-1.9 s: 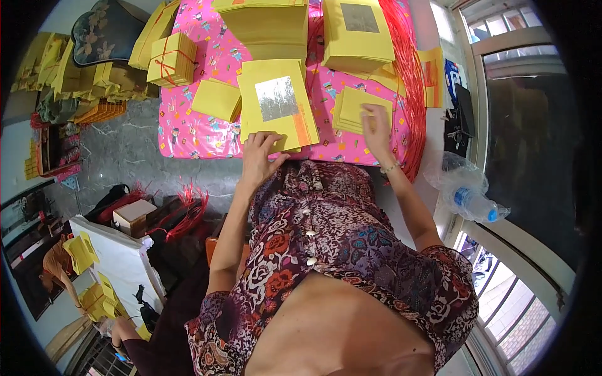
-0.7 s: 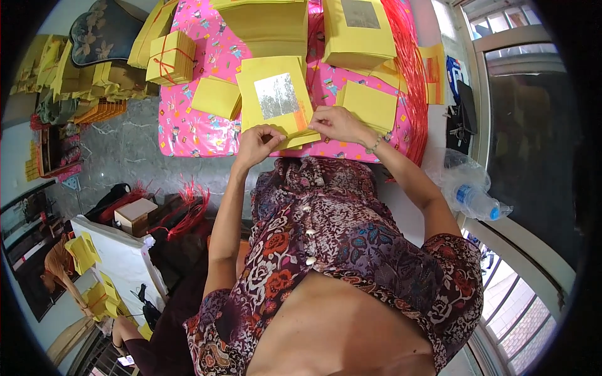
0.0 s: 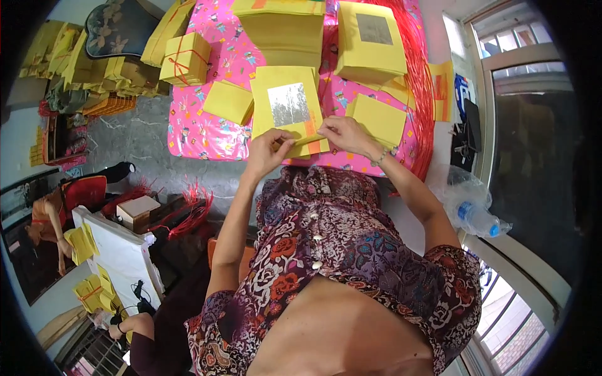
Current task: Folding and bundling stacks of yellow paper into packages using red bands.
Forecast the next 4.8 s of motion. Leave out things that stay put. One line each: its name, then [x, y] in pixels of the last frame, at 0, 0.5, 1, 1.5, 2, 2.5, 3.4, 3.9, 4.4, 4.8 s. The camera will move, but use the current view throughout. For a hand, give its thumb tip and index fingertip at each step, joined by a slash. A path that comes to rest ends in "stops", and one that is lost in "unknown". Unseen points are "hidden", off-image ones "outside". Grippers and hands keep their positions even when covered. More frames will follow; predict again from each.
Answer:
yellow paper sheets with silver foil square: [288, 106] [285, 92] [283, 89] [280, 90] [281, 90] [283, 90] [281, 91] [284, 91] stops
left hand: [290, 142]/[288, 135] [304, 138]/[298, 111] [308, 125]/[296, 99] stops
right hand: [320, 131]/[326, 132] [310, 79]/[316, 84] [302, 68]/[306, 66] [283, 78]/[279, 75] [283, 79]/[279, 76] [284, 79]/[280, 75] [284, 78]/[280, 73] [300, 109]/[302, 107] [295, 114]/[300, 109] [296, 115]/[300, 111]

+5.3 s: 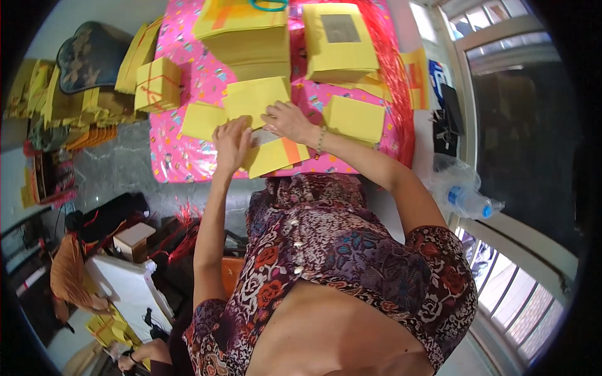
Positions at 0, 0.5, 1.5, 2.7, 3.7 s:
yellow paper sheets with silver foil square: [258, 101] [270, 91] [346, 119] [347, 114] [347, 114]
yellow paper sheets with silver foil square: [275, 150] [275, 150] [275, 150] [259, 125] [256, 126]
left hand: [252, 132]/[247, 119] [239, 117]/[245, 104] [323, 154]/[332, 130] [279, 168]/[277, 146] [273, 157]/[270, 152]
right hand: [267, 129]/[267, 119] [288, 102]/[301, 86] [362, 130]/[365, 122] [313, 149]/[310, 138] [297, 146]/[300, 142]

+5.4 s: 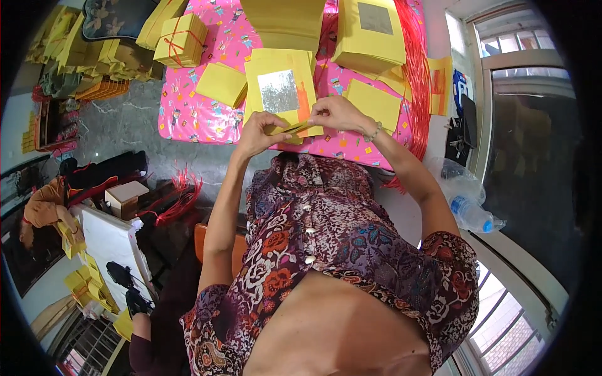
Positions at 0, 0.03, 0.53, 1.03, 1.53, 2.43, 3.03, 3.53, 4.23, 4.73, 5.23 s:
yellow paper sheets with silver foil square: [279, 93] [279, 93] [279, 91] [278, 91] [278, 91] [278, 94] [269, 90] [268, 89] [270, 90] [276, 93] [277, 93]
left hand: [289, 134]/[284, 127] [288, 134]/[284, 127] [285, 128]/[283, 126] [284, 127]/[283, 125] [283, 126]/[281, 124] [264, 105]/[269, 109] [249, 104]/[257, 102] [249, 107]/[256, 103] [253, 106]/[261, 104] [270, 115]/[273, 113] [265, 108]/[272, 107]
right hand: [313, 122]/[316, 118] [313, 122]/[316, 118] [312, 118]/[313, 117] [312, 118]/[314, 119] [309, 114]/[315, 118] [313, 97]/[312, 96] [298, 103]/[299, 98] [285, 108]/[291, 99] [286, 95]/[287, 93] [301, 111]/[311, 96] [289, 112]/[299, 99]

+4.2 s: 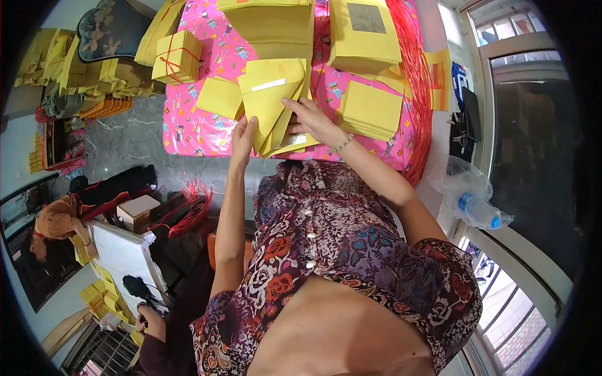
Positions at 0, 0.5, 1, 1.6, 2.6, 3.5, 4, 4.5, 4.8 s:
left hand: [254, 117]/[261, 114] [271, 125]/[273, 122] [265, 119]/[273, 117] [285, 135]/[277, 127] [285, 118]/[288, 117] [297, 118]/[297, 120] stops
right hand: [285, 104]/[287, 102] [301, 118]/[310, 102] [289, 120]/[299, 106] [295, 110]/[301, 104] [295, 119]/[297, 102] [304, 114]/[300, 111] [303, 111]/[297, 109] [305, 110]/[301, 111] [304, 110]/[301, 115]

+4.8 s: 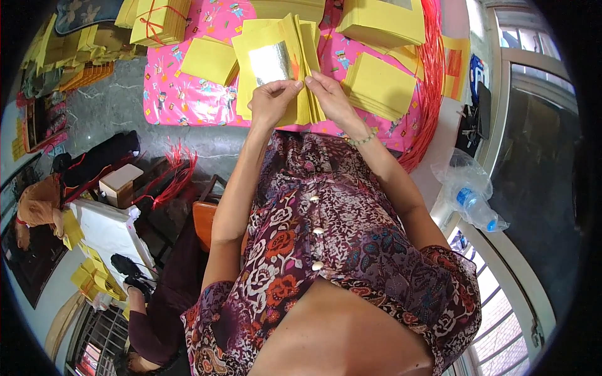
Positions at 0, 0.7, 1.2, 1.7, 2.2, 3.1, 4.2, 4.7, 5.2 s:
yellow paper sheets with silver foil square: [271, 67] [271, 67] [271, 67] [271, 66] [271, 66] [266, 69] [206, 90] [258, 66] [260, 67]
yellow sheet with two foil patches: hidden hidden hidden hidden hidden [299, 64] [292, 60] [357, 60] [341, 65]
left hand: [298, 85]/[295, 87] [300, 84]/[296, 88] [301, 85]/[296, 87] [303, 85]/[297, 88] [304, 83]/[297, 87] [278, 79]/[281, 80] [195, 88]/[192, 86] [283, 78]/[279, 75] [282, 76]/[284, 77]
right hand: [307, 78]/[302, 83] [305, 80]/[298, 79] [307, 78]/[299, 74] [309, 78]/[298, 76] [309, 78]/[298, 75] [312, 68]/[310, 63] [325, 61]/[326, 59] [376, 67]/[373, 58] [362, 71]/[357, 63]

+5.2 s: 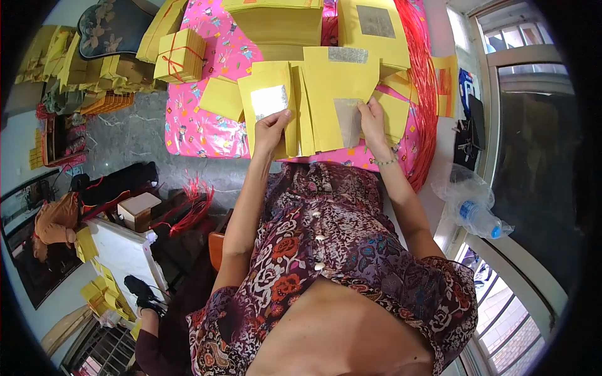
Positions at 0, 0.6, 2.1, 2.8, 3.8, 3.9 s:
yellow paper sheets with silver foil square: [269, 104] [232, 118] [272, 113] [264, 95] [276, 102] [276, 100]
yellow sheet with two foil patches: [340, 99] [277, 112] hidden hidden hidden hidden
left hand: [288, 112]/[291, 113] [222, 117]/[225, 116] [253, 119]/[252, 113] [241, 111]/[234, 99] [268, 112]/[255, 97] [270, 113]/[257, 97]
right hand: [359, 102]/[354, 96] [301, 116]/[305, 111] [306, 107]/[311, 104] [309, 97]/[313, 93] [302, 108]/[316, 77] [300, 109]/[313, 78]

